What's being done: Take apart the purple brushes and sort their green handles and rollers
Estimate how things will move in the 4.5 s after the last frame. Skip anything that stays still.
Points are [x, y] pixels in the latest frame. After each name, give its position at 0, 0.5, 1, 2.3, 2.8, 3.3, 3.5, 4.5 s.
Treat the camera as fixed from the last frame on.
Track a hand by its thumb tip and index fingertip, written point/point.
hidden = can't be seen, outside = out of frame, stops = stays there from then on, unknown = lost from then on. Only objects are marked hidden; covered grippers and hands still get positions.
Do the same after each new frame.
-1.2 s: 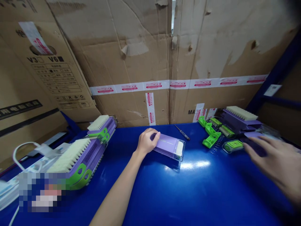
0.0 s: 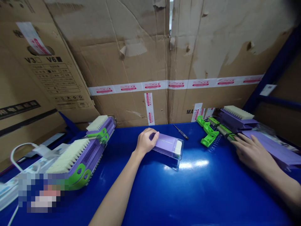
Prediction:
green handle end cap: [209, 139] [209, 139] [209, 139] [210, 143] [218, 151] [217, 142] [218, 140] [223, 141]
clear plastic roller cover: [176, 151] [177, 151] [176, 151] [176, 150] [176, 150] [176, 150] [176, 150] [174, 141]
white roller in green holder: [178, 147] [178, 147] [178, 147] [178, 146] [178, 146] [178, 146] [178, 146] [175, 140]
metal coil spring: [214, 144] [215, 148] hidden hidden hidden hidden hidden [241, 151]
right hand: [237, 147]/[230, 143] [219, 150]/[214, 145] [231, 148]/[231, 149] [211, 145]/[209, 146] [219, 153]/[219, 153] [216, 143]/[221, 149] [217, 141]/[221, 146] [166, 147]/[165, 130]

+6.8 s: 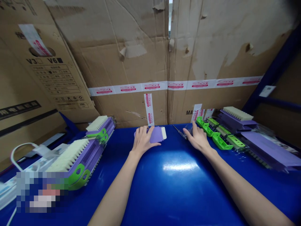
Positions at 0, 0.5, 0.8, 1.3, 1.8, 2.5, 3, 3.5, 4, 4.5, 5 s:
white roller in green holder: [164, 133] [164, 133] [164, 134] [165, 135] [166, 134] [166, 133] [165, 133] [164, 133] [174, 130] [192, 125] [192, 128]
small screwdriver: [180, 132] [180, 132] [180, 132] [178, 133] [179, 129] [178, 130] [176, 137] [181, 133] [179, 136] [178, 139] [178, 139]
left hand: [160, 144]/[153, 127] [159, 138]/[154, 128] [160, 139]/[155, 130] [164, 137]/[160, 127] [166, 133]/[164, 128] [166, 132]/[166, 129] [165, 132]/[165, 129] [168, 132]/[165, 129] [175, 127]/[171, 126] [155, 132]/[151, 129] [158, 135]/[153, 131]
right hand: [185, 129]/[193, 121] [188, 131]/[194, 123] [186, 130]/[186, 124] [183, 137]/[177, 133] [186, 130]/[181, 130] [184, 132]/[178, 132] [180, 140]/[173, 136] [183, 137]/[180, 127] [174, 136]/[175, 124] [190, 126]/[193, 123] [189, 127]/[193, 126]

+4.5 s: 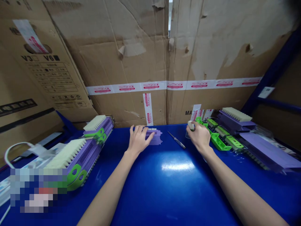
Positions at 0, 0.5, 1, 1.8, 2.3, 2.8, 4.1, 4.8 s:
purple brush body with white bristles: [150, 136] [152, 138] [152, 138] [154, 136] [162, 139] [162, 140] [164, 138] [167, 135]
white roller in green holder: [191, 126] [190, 128] [189, 131] stops
left hand: [154, 133]/[150, 129] [157, 136]/[151, 132] [157, 136]/[151, 131] [152, 142]/[146, 124] [156, 149]/[158, 129] [159, 151]/[156, 130] [150, 146]/[152, 127] [154, 139]/[154, 136]
right hand: [189, 126]/[192, 124] [188, 128]/[192, 127] [189, 129]/[193, 130] [166, 144]/[169, 126] [168, 147]/[165, 127] [167, 147]/[165, 129] [169, 146]/[168, 127] [171, 144]/[175, 123]

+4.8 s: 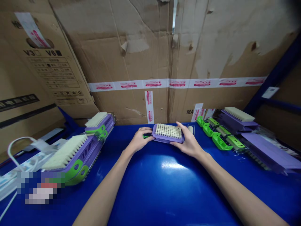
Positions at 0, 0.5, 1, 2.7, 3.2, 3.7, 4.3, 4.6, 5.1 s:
metal coil spring: hidden [133, 117] hidden [175, 133] [158, 120] [150, 131] [154, 132] [166, 136] [166, 136]
small green plastic plate: hidden [142, 112] [169, 124] [188, 130] [189, 126] [181, 133] [171, 141] [183, 134] [182, 135]
left hand: [155, 137]/[155, 134] [125, 122]/[126, 123] [148, 130]/[145, 125] [161, 132]/[159, 142] [152, 127]/[150, 131] [154, 129]/[153, 130] [157, 132]/[155, 130] [165, 138]/[164, 135] [166, 140]/[165, 136]
right hand: [171, 142]/[176, 122] [169, 139]/[176, 123] [175, 132]/[176, 122] [185, 131]/[181, 128] [188, 128]/[187, 123] [180, 133]/[178, 131] [169, 141]/[166, 136] [180, 135]/[179, 130] [179, 134]/[178, 129]

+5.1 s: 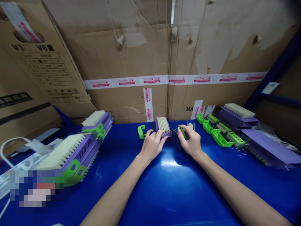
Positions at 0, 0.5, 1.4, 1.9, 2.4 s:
metal coil spring: [166, 134] [162, 133] [155, 131] [135, 121] [142, 122]
small green plastic plate: [182, 132] [183, 132] [182, 132] [180, 131] [196, 123]
left hand: [166, 137]/[165, 134] [167, 138]/[166, 134] [159, 132]/[157, 127] [138, 124]/[134, 121] [144, 127]/[142, 125]
right hand: [179, 131]/[178, 126] [180, 131]/[178, 127] [179, 131]/[178, 125] [178, 132]/[177, 126] [191, 122]/[195, 122]

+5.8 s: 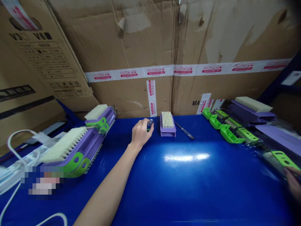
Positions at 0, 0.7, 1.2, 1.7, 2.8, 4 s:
clear plastic roller cover: hidden hidden [273, 158] [273, 158] [273, 158] [261, 149]
white roller in green holder: hidden hidden [274, 155] [274, 155] [274, 155] [263, 148]
metal coil spring: [150, 123] [150, 123] [154, 122] [157, 122] [174, 129] [250, 147]
left hand: [152, 124]/[150, 123] [152, 124]/[150, 122] [152, 126]/[151, 124] [157, 128]/[156, 126] [169, 133]/[172, 132] [147, 122]/[146, 121]

